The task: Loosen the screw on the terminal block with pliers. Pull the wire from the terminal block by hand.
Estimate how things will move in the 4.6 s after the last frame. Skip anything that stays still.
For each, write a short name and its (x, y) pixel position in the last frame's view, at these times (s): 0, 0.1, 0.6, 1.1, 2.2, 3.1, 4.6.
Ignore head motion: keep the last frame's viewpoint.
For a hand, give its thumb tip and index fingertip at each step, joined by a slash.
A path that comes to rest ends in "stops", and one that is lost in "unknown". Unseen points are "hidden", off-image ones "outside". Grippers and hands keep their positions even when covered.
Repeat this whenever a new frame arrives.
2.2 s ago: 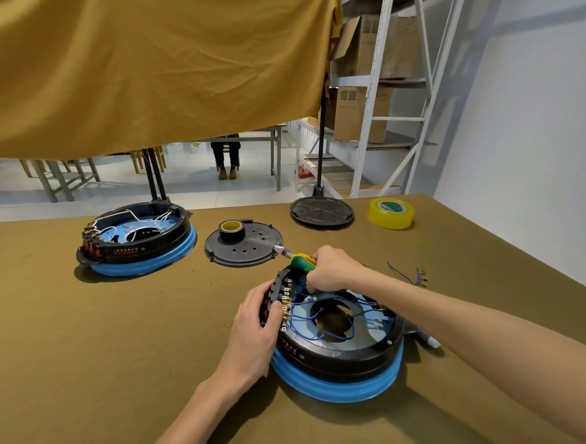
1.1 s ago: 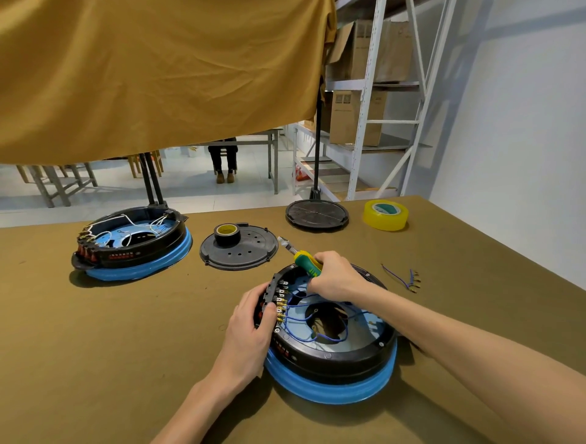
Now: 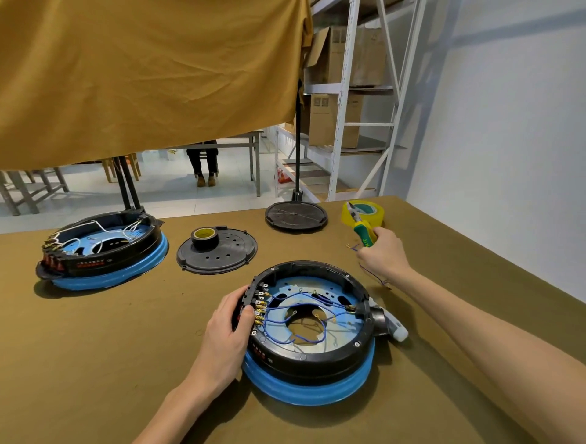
yellow and green pliers: (363, 232) (371, 243) (377, 284) stops
right hand: (359, 252)/(364, 245) (370, 262)/(374, 259) (366, 288)/(386, 288) (340, 260)/(339, 260) (273, 290)/(274, 291) (263, 298)/(264, 303) (263, 303)/(264, 308)

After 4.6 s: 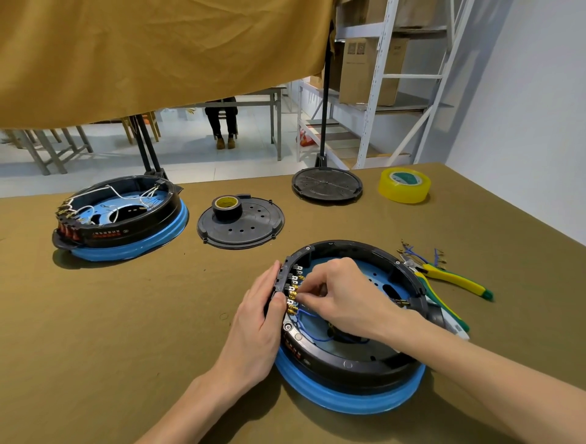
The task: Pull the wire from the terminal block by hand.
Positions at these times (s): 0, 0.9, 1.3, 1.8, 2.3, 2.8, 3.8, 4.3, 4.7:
right hand: (296, 292)/(297, 297) (303, 283)/(300, 286) (294, 306)/(305, 311) (296, 307)/(302, 317) (296, 307)/(303, 318) (292, 309)/(299, 315) (297, 309)/(306, 318) stops

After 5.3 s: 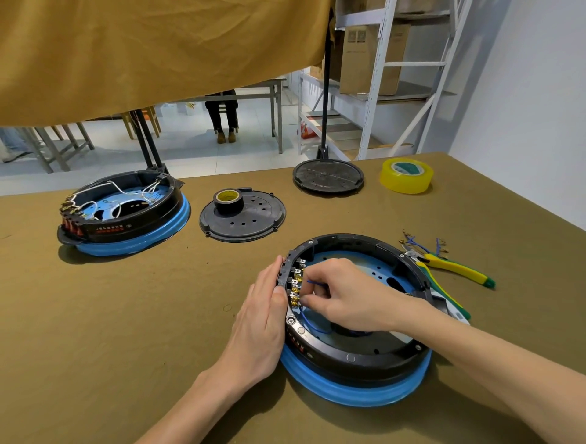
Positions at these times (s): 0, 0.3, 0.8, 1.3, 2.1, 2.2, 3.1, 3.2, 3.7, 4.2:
short blue wire with brass terminals: (316, 284) (314, 291) (316, 295) (326, 255) (409, 242) hidden hidden hidden hidden hidden
right hand: (299, 295)/(310, 304) (300, 303)/(311, 313) (301, 302)/(312, 312) (315, 259)/(313, 277) (420, 230)/(413, 223) (390, 224)/(382, 222) (289, 295)/(292, 299) (288, 296)/(292, 298) (292, 298)/(303, 304) (295, 301)/(305, 305)

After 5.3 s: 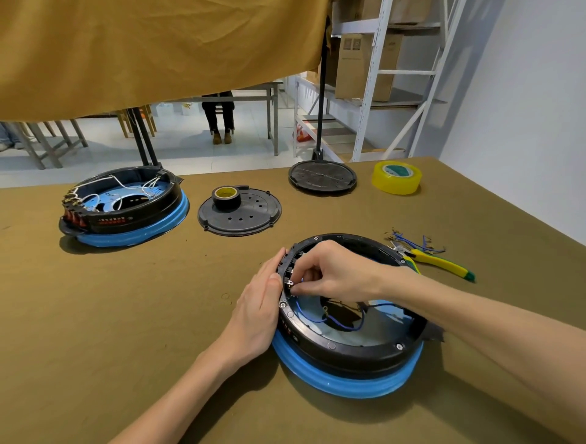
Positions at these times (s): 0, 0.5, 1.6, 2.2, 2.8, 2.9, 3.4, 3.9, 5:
yellow and green pliers: (427, 261) (427, 261) (427, 261) (427, 261) (427, 261) (427, 261) (427, 261) (427, 261) (419, 209)
round black and blue housing with blue wires: (350, 315) (350, 315) (350, 315) (350, 313) (350, 314) (350, 314) (349, 315) (349, 316) (341, 303)
left hand: (278, 271)/(283, 246) (277, 271)/(284, 247) (278, 270)/(284, 246) (279, 269)/(283, 245) (278, 269)/(284, 246) (278, 269)/(284, 246) (278, 269)/(285, 246) (279, 268)/(287, 246) (274, 253)/(283, 236)
right hand: (292, 286)/(293, 289) (288, 290)/(295, 297) (301, 287)/(304, 295) (302, 285)/(304, 291) (301, 286)/(298, 292) (300, 287)/(299, 294) (302, 294)/(308, 301) (328, 255)/(331, 258) (378, 191)/(387, 206)

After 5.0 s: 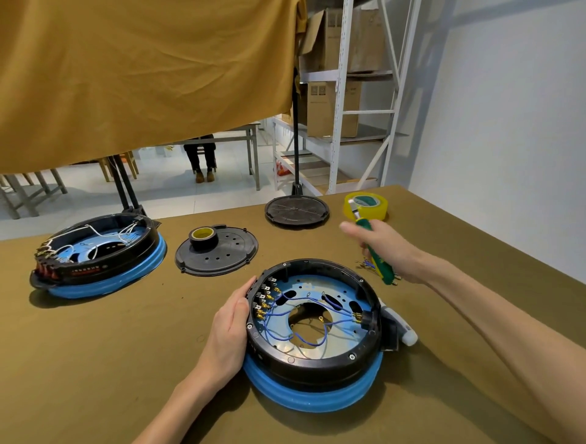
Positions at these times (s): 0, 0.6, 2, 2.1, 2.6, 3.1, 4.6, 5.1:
yellow and green pliers: (370, 240) (296, 303) (288, 310) (289, 313) (315, 291) (270, 295) (417, 293) (413, 291)
short blue wire with brass terminals: hidden hidden hidden hidden hidden hidden (382, 292) (379, 269)
left hand: (246, 291)/(256, 273) (245, 292)/(255, 274) (246, 293)/(252, 273) (246, 293)/(252, 274) (246, 292)/(253, 273) (246, 293)/(265, 289) (246, 293)/(257, 274) (245, 293)/(257, 274)
right hand: (337, 225)/(350, 237) (303, 316)/(303, 288) (291, 321)/(302, 303) (297, 327)/(313, 310) (309, 310)/(315, 287) (265, 323)/(272, 304) (400, 302)/(418, 281) (370, 282)/(394, 290)

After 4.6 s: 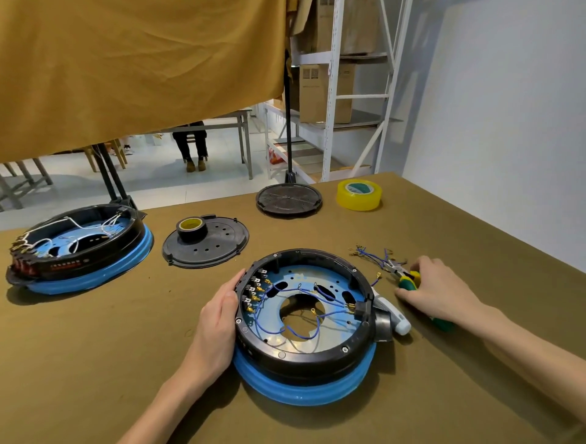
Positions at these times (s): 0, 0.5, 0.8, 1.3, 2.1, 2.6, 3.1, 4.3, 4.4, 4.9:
short blue wire with brass terminals: (375, 281) (372, 258) (362, 252) hidden hidden hidden hidden hidden hidden hidden
right hand: (393, 291)/(412, 270) (363, 271)/(387, 279) (364, 257)/(369, 261) (307, 239)/(312, 247) (268, 283)/(270, 290) (272, 281)/(277, 288) (261, 287)/(263, 293) (264, 288)/(264, 288) (257, 293)/(259, 297) (255, 295)/(260, 306)

